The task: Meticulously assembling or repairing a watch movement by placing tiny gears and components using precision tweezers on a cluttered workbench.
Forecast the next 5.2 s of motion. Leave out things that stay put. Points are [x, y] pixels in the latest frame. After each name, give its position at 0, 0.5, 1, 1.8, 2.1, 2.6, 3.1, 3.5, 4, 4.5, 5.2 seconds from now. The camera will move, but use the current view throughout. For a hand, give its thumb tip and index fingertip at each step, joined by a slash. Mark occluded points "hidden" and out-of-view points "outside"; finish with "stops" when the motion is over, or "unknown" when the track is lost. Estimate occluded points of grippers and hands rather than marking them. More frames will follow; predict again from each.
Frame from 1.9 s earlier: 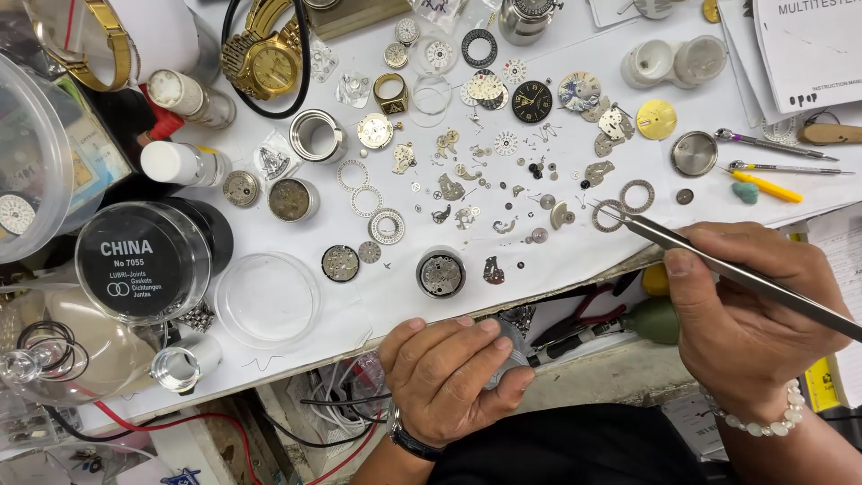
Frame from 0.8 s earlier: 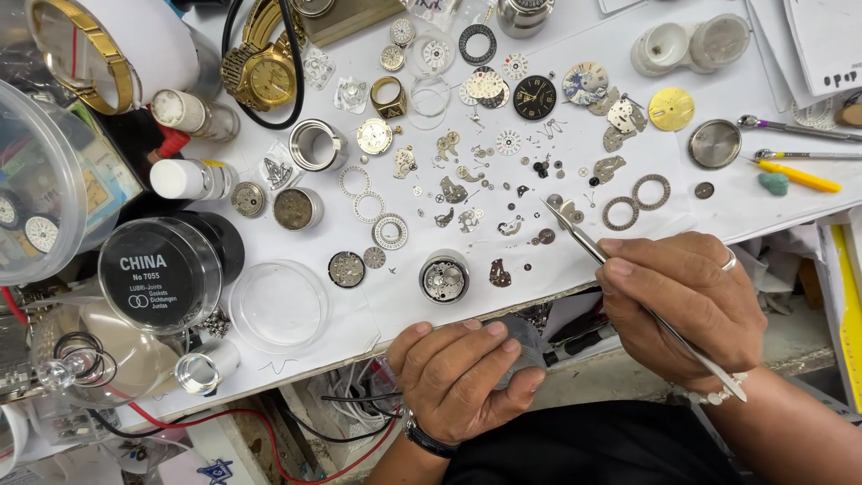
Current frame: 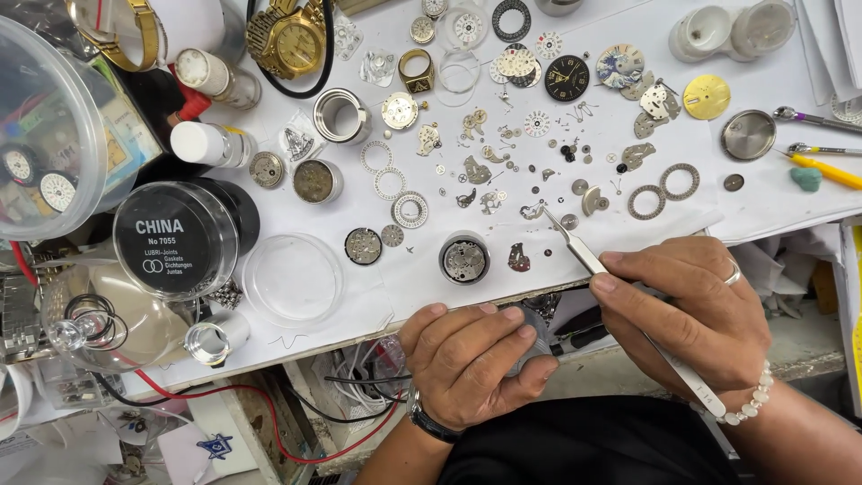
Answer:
steel tweezers: [633, 310] [623, 304] [605, 285] [605, 287] [607, 291] [606, 292] [709, 307] [674, 301] [666, 306] [670, 339] [651, 332]
right hand: [605, 282]/[600, 283] [602, 277]/[594, 282] [608, 278]/[595, 290] [606, 278]/[592, 289] [603, 275]/[592, 286] [607, 283]/[591, 286] [688, 296]/[710, 289] [657, 291]/[675, 290] [640, 292]/[653, 286] [639, 321]/[657, 307] [625, 318]/[635, 313]

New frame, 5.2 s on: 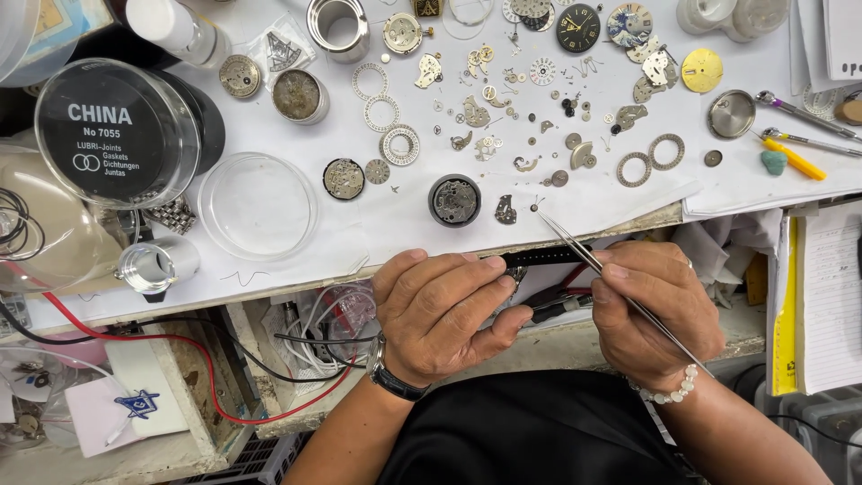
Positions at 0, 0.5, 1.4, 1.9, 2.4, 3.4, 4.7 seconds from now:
steel tweezers: [625, 294] [621, 291] [615, 290] [610, 293] [608, 294] [589, 302] [594, 304]
right hand: [602, 280]/[611, 275] [599, 277]/[610, 277] [595, 276]/[606, 276] [590, 275]/[599, 277] [578, 282]/[589, 278] [568, 286]/[561, 295] [578, 291]/[584, 288]

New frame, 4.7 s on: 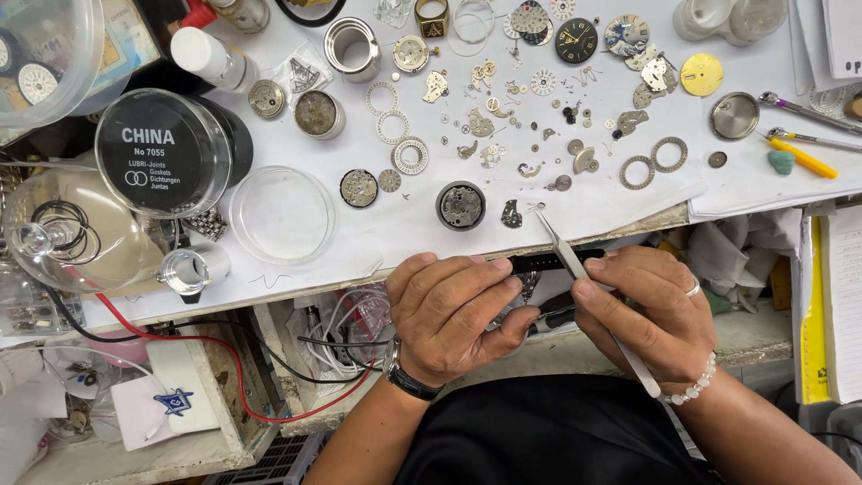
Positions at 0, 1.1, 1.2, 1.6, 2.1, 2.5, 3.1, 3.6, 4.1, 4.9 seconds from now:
steel tweezers: [598, 302] [673, 273] [676, 258] [659, 264] [659, 263] [659, 261] [657, 261] [660, 262] [594, 297] [589, 298]
right hand: [583, 290]/[586, 286] [647, 260]/[645, 250] [651, 247]/[660, 238] [632, 249]/[641, 246] [631, 249]/[645, 248] [632, 248]/[645, 245] [631, 249]/[644, 246] [638, 252]/[650, 243] [579, 298]/[576, 299] [585, 293]/[570, 297]

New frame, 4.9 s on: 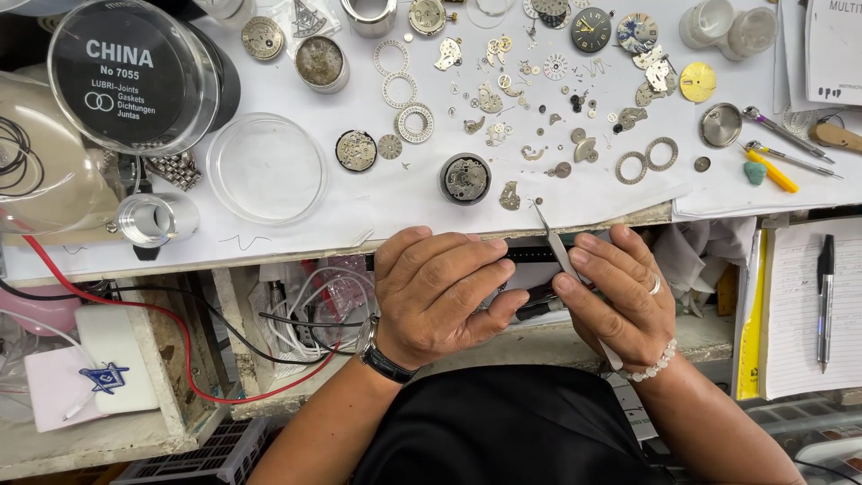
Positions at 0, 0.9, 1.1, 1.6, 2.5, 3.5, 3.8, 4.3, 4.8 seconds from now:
steel tweezers: [576, 286] [590, 294] [611, 296] [609, 292] [607, 292] [601, 288] [602, 289] [609, 290] [602, 308]
right hand: [571, 281]/[559, 283] [576, 294]/[582, 291] [596, 293]/[605, 284] [594, 283]/[597, 274] [592, 283]/[596, 275] [585, 285]/[592, 277] [589, 281]/[593, 277] [594, 277]/[598, 272] [574, 290]/[593, 287]

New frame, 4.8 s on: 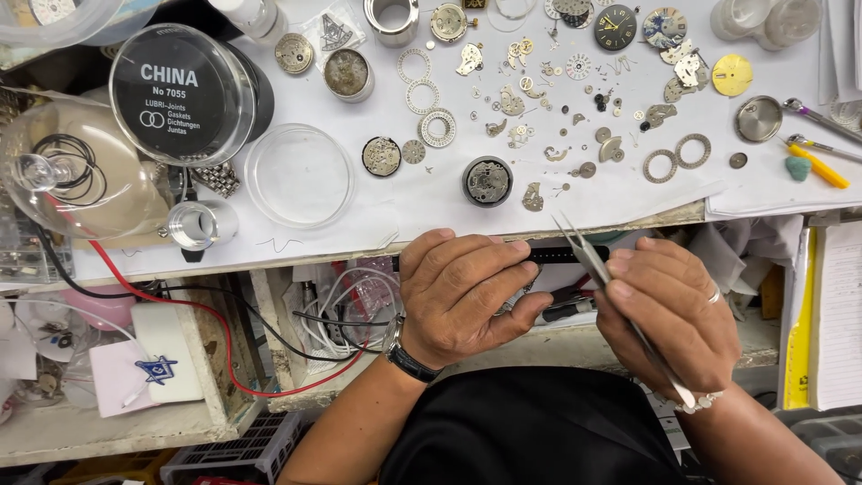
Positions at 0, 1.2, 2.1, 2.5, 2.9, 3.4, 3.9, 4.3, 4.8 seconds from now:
steel tweezers: [626, 310] [644, 299] [489, 413] [474, 371] [478, 313] [492, 299] [493, 294] [497, 292] [501, 289]
yellow oiler pen: [818, 166] [818, 166] [818, 166] outside outside [828, 18] outside [625, 243] [608, 232]
left hand: [550, 292]/[533, 271] [550, 295]/[534, 272] [535, 339]/[536, 331] [529, 318]/[519, 295] [511, 263]/[510, 270] [531, 265]/[510, 267] [531, 257]/[515, 260] [535, 253]/[523, 254] [534, 251]/[526, 252]
right hand: [598, 292]/[617, 288] [624, 277]/[641, 275] [848, 202]/[838, 220] outside [861, 40]/outside [829, 5]/[821, 5] outside [624, 248]/[634, 252] [607, 233]/[616, 240]

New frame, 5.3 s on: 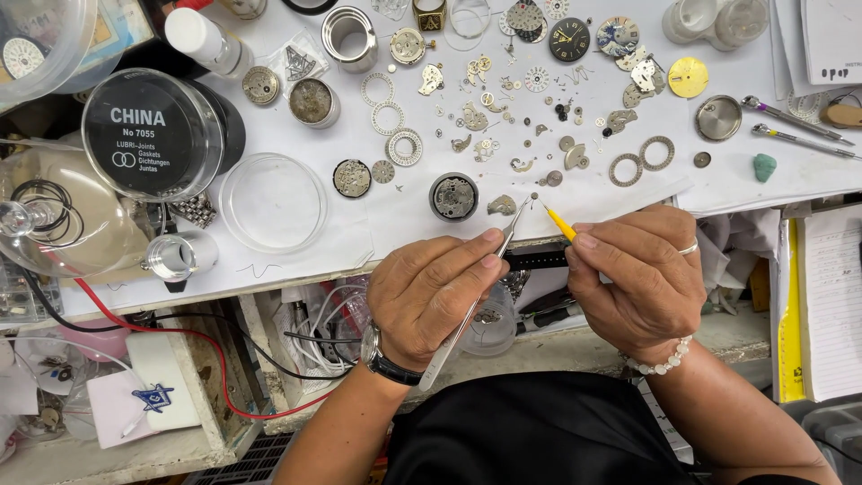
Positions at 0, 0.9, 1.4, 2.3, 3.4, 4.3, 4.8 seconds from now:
steel tweezers: [471, 300] [472, 301] [474, 302] [636, 405] [613, 293] [621, 295] [590, 297]
yellow oiler pen: [572, 236] [572, 236] [576, 241] [781, 149] stops
left hand: [503, 262]/[491, 263] [504, 266]/[491, 266] [506, 265]/[493, 265] [582, 391]/[566, 356] [420, 224]/[409, 196] [431, 228]/[409, 196] [432, 224]/[411, 196]
right hand: [573, 239]/[579, 245] [572, 239]/[578, 246] [578, 241]/[585, 247] [660, 414]/[678, 300] [577, 265]/[584, 264] [584, 261]/[591, 264] [565, 274]/[561, 274]

